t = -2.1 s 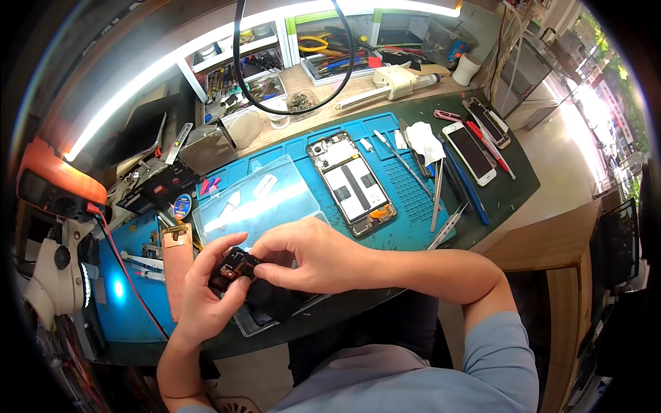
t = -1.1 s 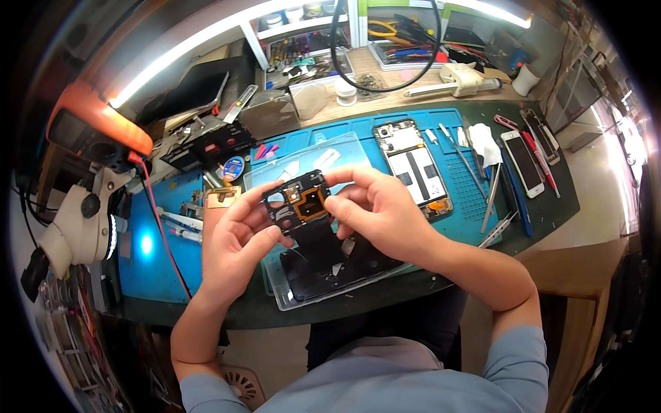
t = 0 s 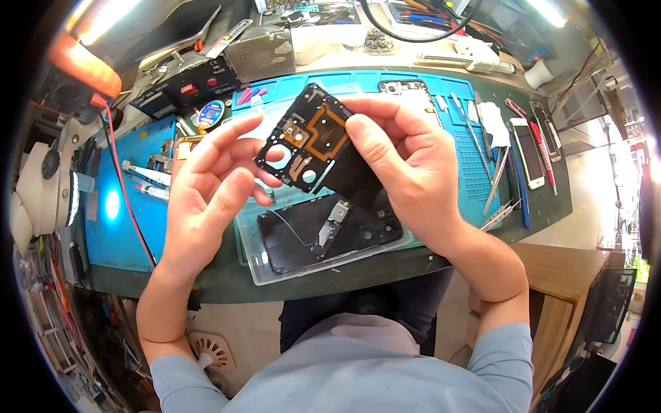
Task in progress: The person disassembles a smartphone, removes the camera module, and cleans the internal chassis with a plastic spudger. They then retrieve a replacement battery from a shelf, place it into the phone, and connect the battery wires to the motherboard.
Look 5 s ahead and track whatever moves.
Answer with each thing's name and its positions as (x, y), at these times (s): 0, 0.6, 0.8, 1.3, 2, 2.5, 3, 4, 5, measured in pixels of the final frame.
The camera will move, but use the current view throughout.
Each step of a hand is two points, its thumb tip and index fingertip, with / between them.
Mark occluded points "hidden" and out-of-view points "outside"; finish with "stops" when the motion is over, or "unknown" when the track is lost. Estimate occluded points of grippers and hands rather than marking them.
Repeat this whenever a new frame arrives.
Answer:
black motherboard cover with orange coil: (310, 142) (300, 185) (296, 224) (293, 237) (293, 237) hidden hidden hidden hidden
opened phone with white battery: (411, 98) (411, 98) (411, 98) (411, 98) (419, 141) (311, 231) (319, 233) hidden hidden
copper-backed display panel: (183, 157) (183, 157) (183, 157) (183, 157) (183, 157) (183, 157) (182, 212) (330, 229) (323, 212)
clear plastic hinged box: (322, 229) (322, 229) (322, 229) (322, 229) (322, 229) (322, 229) (322, 229) (322, 229) (317, 197)
left hand: (248, 172)/(252, 116) (203, 142)/(217, 105) (198, 139)/(212, 102) (140, 128)/(148, 95) (145, 101)/(155, 78) (193, 124)/(182, 117) (224, 226)/(169, 164) (290, 263)/(297, 179) (211, 156)/(203, 120)
right hand: (356, 123)/(339, 105) (324, 173)/(313, 160) (313, 203)/(308, 192) (430, 98)/(458, 78) (440, 181)/(442, 106) (375, 238)/(314, 185) (412, 239)/(381, 184) (466, 213)/(458, 184) (426, 242)/(426, 211)

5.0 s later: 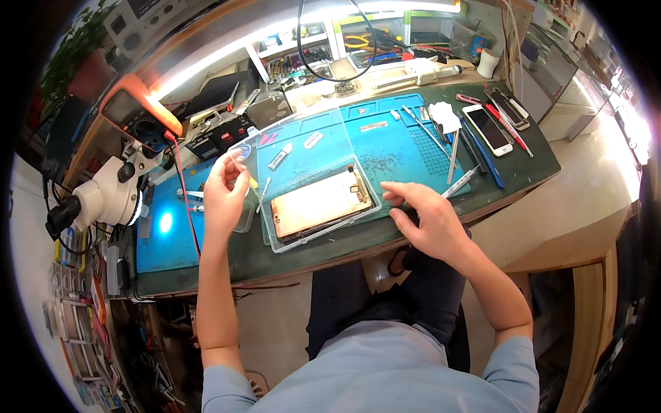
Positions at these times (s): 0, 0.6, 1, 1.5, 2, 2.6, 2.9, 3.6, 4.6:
copper-backed display panel: (321, 202) (321, 202) (321, 202) (321, 202) (305, 218) (193, 328) (164, 334) (112, 339) (95, 302)
clear plastic hinged box: (320, 201) (312, 201) (313, 204) (311, 202) (300, 226) (192, 327) (163, 332) (109, 339) (95, 302)
left hand: (245, 177)/(238, 155) (314, 248)/(303, 216) (315, 246)/(307, 212) (319, 247)/(308, 206) (308, 258)/(281, 199) (234, 357)/(186, 336) (205, 358)/(165, 348) (162, 402)/(143, 397) (173, 409)/(184, 409)
right hand: (399, 212)/(388, 185) (359, 225)/(355, 186) (367, 222)/(356, 192) (369, 218)/(357, 191) (367, 210)/(365, 179) (316, 330)/(306, 328) (243, 358)/(233, 347) (131, 338)/(136, 330) (114, 303)/(119, 292)

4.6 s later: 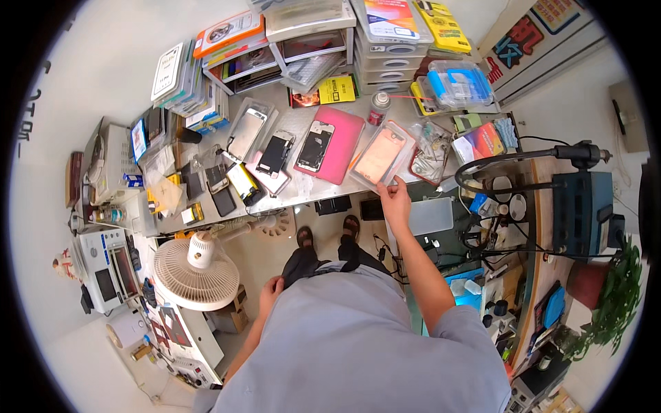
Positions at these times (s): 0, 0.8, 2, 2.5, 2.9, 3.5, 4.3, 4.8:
gold iPhone chassis with black battery: (215, 172) (215, 172) (215, 172) (215, 175) (221, 188) (239, 209) (188, 216) (199, 191)
left hand: (281, 279)/(282, 278) (282, 265)/(285, 271) (223, 189)/(217, 186) (219, 188)/(221, 187) (231, 199)/(232, 198) (252, 235)/(253, 227) (172, 219)/(216, 192) (224, 203)/(200, 187)
right hand: (382, 184)/(394, 180) (350, 228)/(361, 236) (319, 221)/(333, 233) (316, 217)/(328, 228) (321, 218)/(333, 228) (274, 230)/(273, 214) (248, 249)/(242, 233) (264, 236)/(263, 226)

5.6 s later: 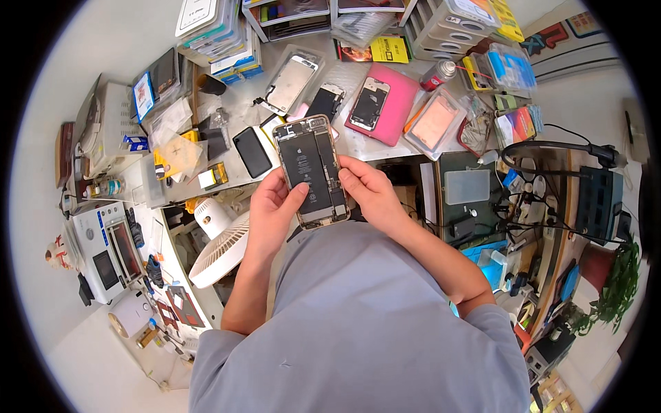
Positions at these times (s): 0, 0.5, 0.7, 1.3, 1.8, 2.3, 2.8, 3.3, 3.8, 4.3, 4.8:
gold iPhone chassis with black battery: (312, 171) (318, 173) (317, 174) (369, 173) (370, 183) (361, 190) (335, 190) (331, 191) (334, 187) (360, 183) (370, 186)
left hand: (305, 186)/(304, 165) (310, 189)/(309, 166) (312, 189)/(309, 166) (332, 210)/(336, 177) (323, 173)/(318, 145) (307, 173)/(306, 147) (288, 185)/(291, 152) (284, 179)/(288, 149) (289, 174)/(292, 147) (315, 174)/(327, 169) (241, 137)/(222, 132)
right hand: (340, 174)/(327, 159) (343, 177)/(331, 162) (343, 177)/(331, 163) (362, 168)/(340, 177) (370, 157)/(347, 210) (356, 173)/(339, 202) (366, 178)/(359, 177) (364, 184)/(355, 182) (363, 179)/(357, 177) (382, 172)/(373, 174) (390, 175)/(381, 178)

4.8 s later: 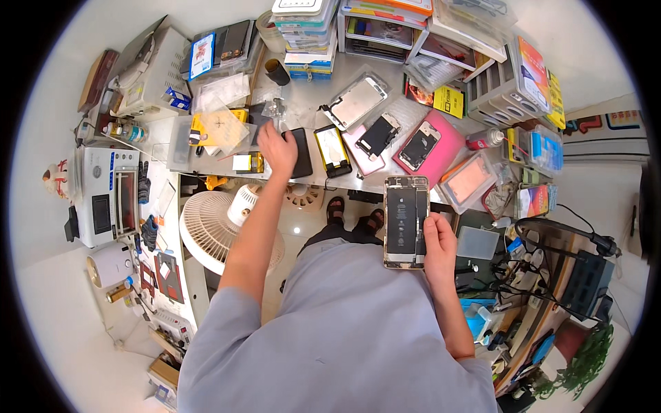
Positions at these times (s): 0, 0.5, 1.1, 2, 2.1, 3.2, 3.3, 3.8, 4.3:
gold iPhone chassis with black battery: (406, 222) (410, 225) (402, 221) (415, 251) (414, 255) (385, 380) (383, 388) (388, 398) (411, 385)
black iPhone screen with silver backplate: (258, 128) (260, 120) (255, 148) (387, 187) (392, 192) (407, 396) (405, 398) (413, 397) (415, 404)
left hand: (287, 133)/(270, 122) (277, 131)/(246, 117) (243, 150)/(252, 143) (335, 164)/(375, 170) (340, 165)/(379, 173) (384, 380)/(409, 361) (384, 377)/(412, 369) (400, 374)/(422, 379) (399, 388)/(420, 392)
right hand: (428, 218)/(418, 218) (434, 224)/(423, 222) (425, 218)/(416, 218) (436, 260)/(427, 254) (435, 263)/(427, 257) (386, 390)/(386, 383) (383, 398)/(383, 392) (387, 407)/(389, 401) (417, 387)/(417, 385)

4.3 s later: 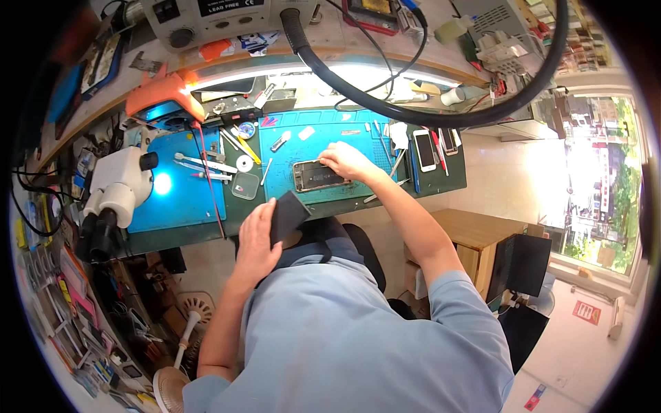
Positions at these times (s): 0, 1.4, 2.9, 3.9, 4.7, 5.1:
gold iPhone chassis with black battery: (321, 174) (315, 166) (322, 188) (322, 187) (322, 183) (321, 181)
black iPhone screen with silver backplate: (284, 218) (372, 159) stops
white cleaning brush: (376, 196) (376, 196) (349, 175) (341, 182) (349, 183) (352, 182)
left hand: (278, 243)/(273, 201) (289, 192)/(294, 155) (319, 212)/(297, 177) (315, 217)/(287, 179) (303, 208)/(292, 180) (319, 220)/(317, 205)
right hand: (323, 161)/(322, 161) (370, 175)/(375, 168) (372, 195)/(362, 180) (367, 204)/(352, 191) (372, 203)/(363, 190) (371, 202)/(366, 190)

